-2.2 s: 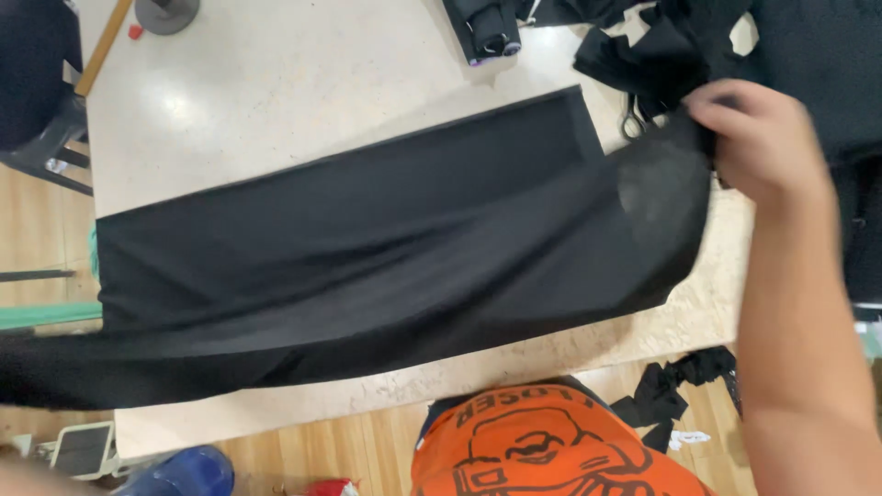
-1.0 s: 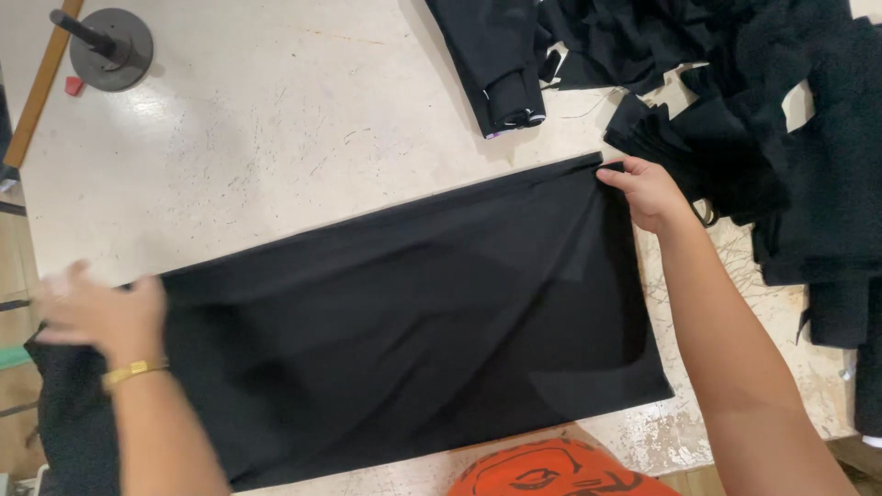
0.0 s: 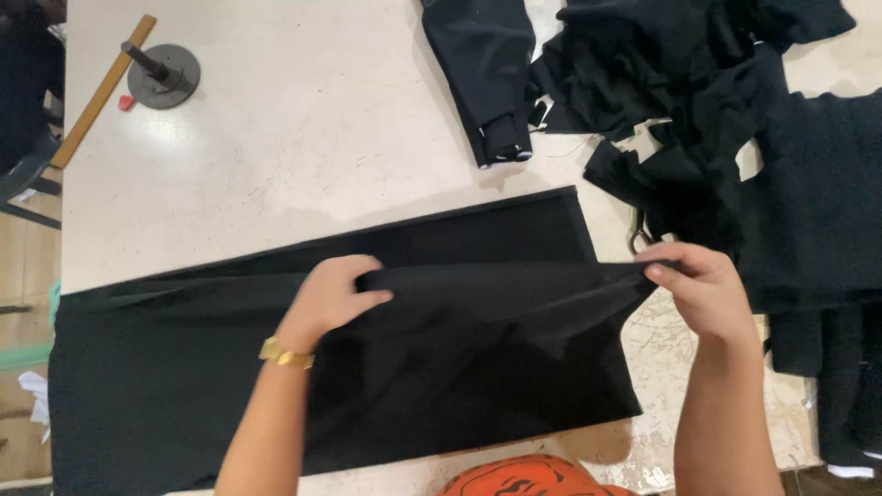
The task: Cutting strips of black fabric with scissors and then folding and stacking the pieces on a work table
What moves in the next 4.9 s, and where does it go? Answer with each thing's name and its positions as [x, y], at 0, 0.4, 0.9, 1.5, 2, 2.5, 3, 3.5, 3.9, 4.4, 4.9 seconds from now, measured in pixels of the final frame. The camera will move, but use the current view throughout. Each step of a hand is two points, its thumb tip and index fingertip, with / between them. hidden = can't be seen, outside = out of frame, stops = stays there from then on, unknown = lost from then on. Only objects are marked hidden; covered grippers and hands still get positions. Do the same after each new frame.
long black fabric piece: [351, 358] [352, 349] [347, 341] [332, 345] [342, 348] [340, 351] [339, 346] [335, 348] [342, 342] [354, 354] [376, 383]
left hand: [387, 296]/[380, 269] [263, 288]/[260, 282] [310, 245]/[297, 242] [372, 262]/[345, 240] [455, 442]/[443, 399] [473, 440]/[459, 413] [455, 409]/[452, 400] [461, 409]/[451, 409] [388, 441]/[391, 425] outside/[218, 471] [163, 457]/[167, 467]
right hand: [648, 270]/[643, 257] [644, 226]/[643, 212] [554, 190]/[561, 184] [503, 235]/[525, 195] [600, 405]/[589, 389] [599, 391]/[602, 381] [594, 380]/[597, 372] [582, 402]/[588, 373] [618, 379]/[609, 368] [678, 383]/[659, 372] [680, 336]/[672, 325]

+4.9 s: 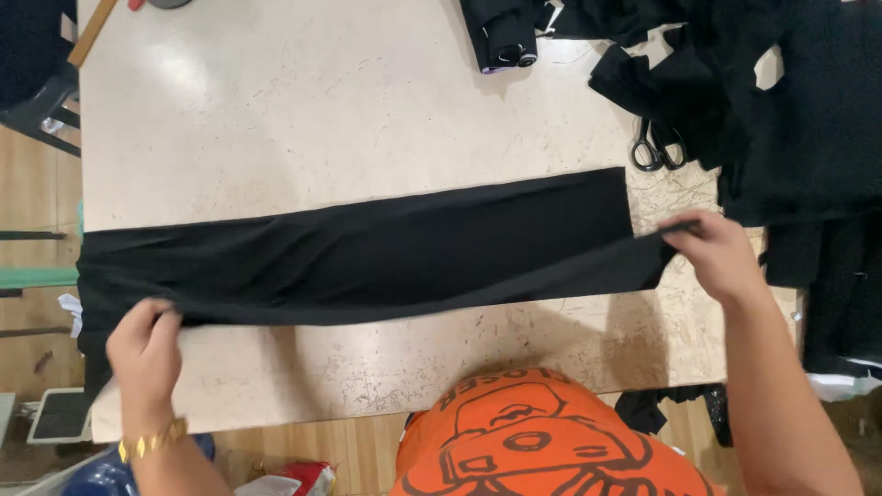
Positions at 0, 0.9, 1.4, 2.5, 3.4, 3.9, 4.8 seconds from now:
black-handled scissors: [652, 138] [652, 138] [652, 138] [647, 132] [634, 365] [621, 325] [615, 318]
left hand: [172, 314]/[177, 323] [385, 226]/[374, 193] [473, 252]/[460, 206] [506, 280]/[491, 218] [582, 262]/[577, 208] stops
right hand: [668, 238]/[662, 227] [611, 174]/[617, 172] [603, 171]/[613, 169] [645, 155]/[660, 150] [626, 390]/[629, 415] [606, 354]/[616, 373] [599, 352]/[612, 370]

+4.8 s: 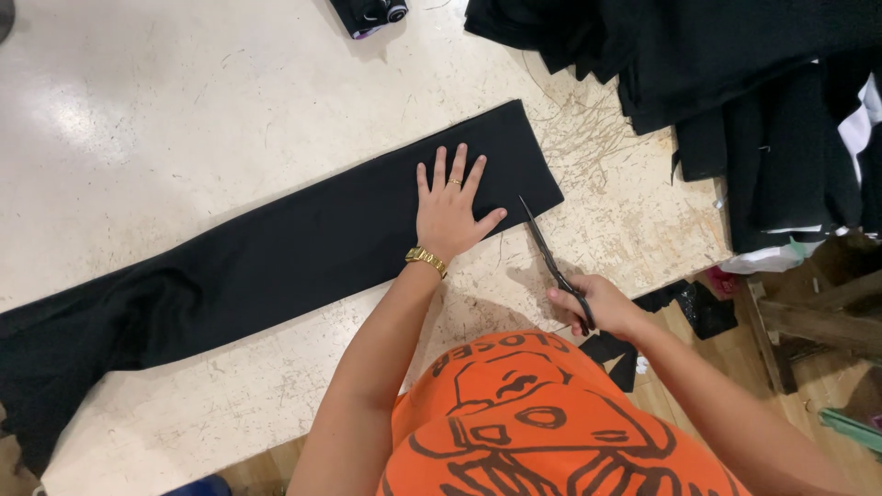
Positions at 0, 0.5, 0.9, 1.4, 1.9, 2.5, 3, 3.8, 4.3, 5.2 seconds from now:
long black fabric piece: [292, 262] [289, 262] [287, 260] [286, 257] [285, 259] [282, 259] [268, 266] [266, 271] [269, 269] [261, 269]
black-handled scissors: [550, 258] [540, 235] [529, 209] [525, 206] [513, 181] [506, 160] [533, 244] [512, 273] [512, 272] [491, 225]
left hand: [507, 210]/[483, 157] [506, 212]/[480, 154] [506, 214]/[479, 154] [507, 213]/[479, 153] [506, 216]/[477, 153] [507, 216]/[478, 153] [466, 228]/[456, 171] [474, 241]/[447, 163] stops
right hand: [544, 295]/[561, 308] [535, 268]/[556, 284] [522, 241]/[543, 264] [518, 238]/[539, 259] [506, 210]/[525, 233] [500, 189]/[521, 211] [530, 292]/[556, 302] [503, 298]/[526, 336] [507, 302]/[529, 324] [482, 254]/[508, 282]

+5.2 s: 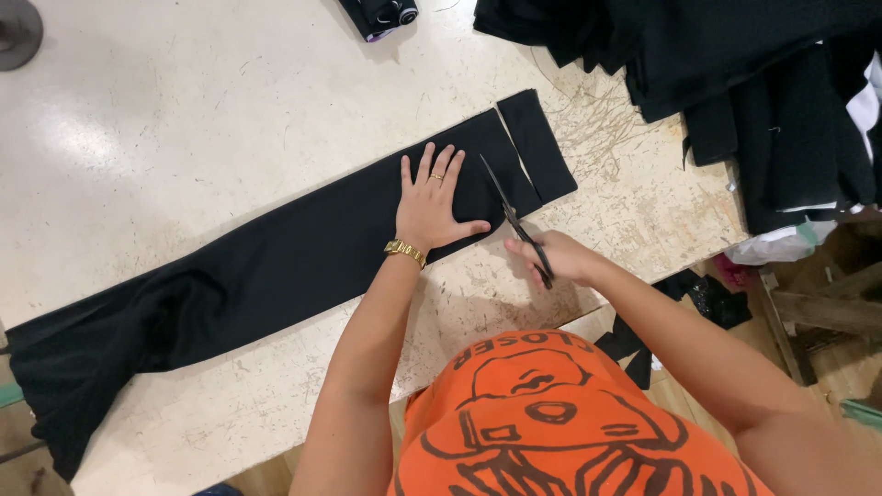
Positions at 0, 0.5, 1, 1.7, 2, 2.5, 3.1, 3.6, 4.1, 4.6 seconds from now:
long black fabric piece: [287, 265] [287, 263] [288, 264] [287, 262] [267, 274] [268, 268] stops
black-handled scissors: [511, 214] [506, 206] [495, 188] [490, 165] [510, 193] [535, 280] [493, 251] [493, 246] [495, 245] [488, 234]
left hand: [492, 231]/[462, 153] [492, 231]/[462, 153] [492, 232]/[461, 152] [488, 222]/[461, 155] [435, 226]/[434, 199] [422, 230]/[399, 175] stops
right hand: [503, 243]/[529, 270] [499, 241]/[523, 263] [489, 220]/[510, 237] [485, 196]/[507, 213] [503, 241]/[537, 249] [533, 318]/[560, 330] [486, 280]/[509, 301] [491, 275]/[510, 296] [492, 272]/[514, 294] [483, 264]/[510, 286]

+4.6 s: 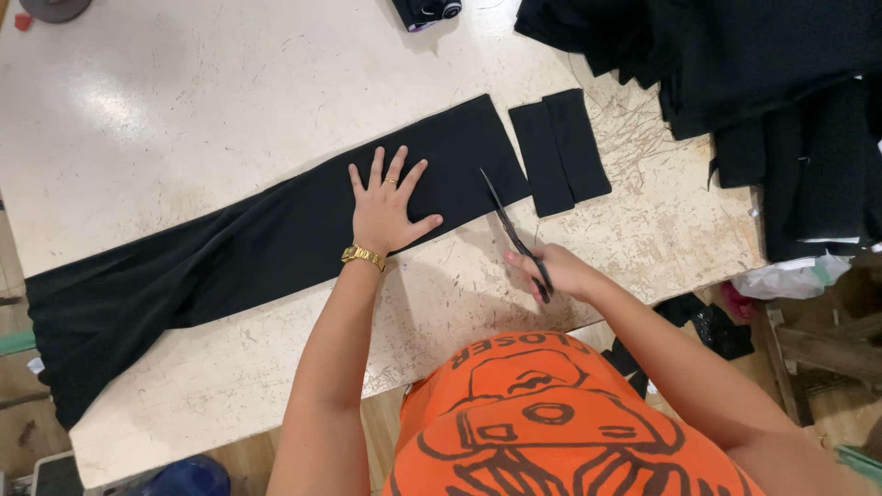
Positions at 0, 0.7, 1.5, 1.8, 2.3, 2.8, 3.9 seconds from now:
long black fabric piece: [289, 237] [288, 237] [287, 238] [286, 237] [278, 242] [275, 239] [274, 249]
black-handled scissors: [510, 229] [497, 202] [483, 176] [484, 180] [477, 168] [470, 152] [481, 171]
left hand: [442, 220]/[425, 163] [441, 221]/[424, 162] [441, 221]/[424, 163] [441, 221]/[425, 163] [439, 222]/[425, 163] [439, 222]/[425, 162] [429, 210]/[405, 173]
right hand: [503, 257]/[526, 283] [488, 229]/[510, 257] [473, 199]/[497, 228] [478, 212]/[498, 231] [470, 195]/[491, 217] [458, 170]/[484, 204] [482, 207]/[512, 222]

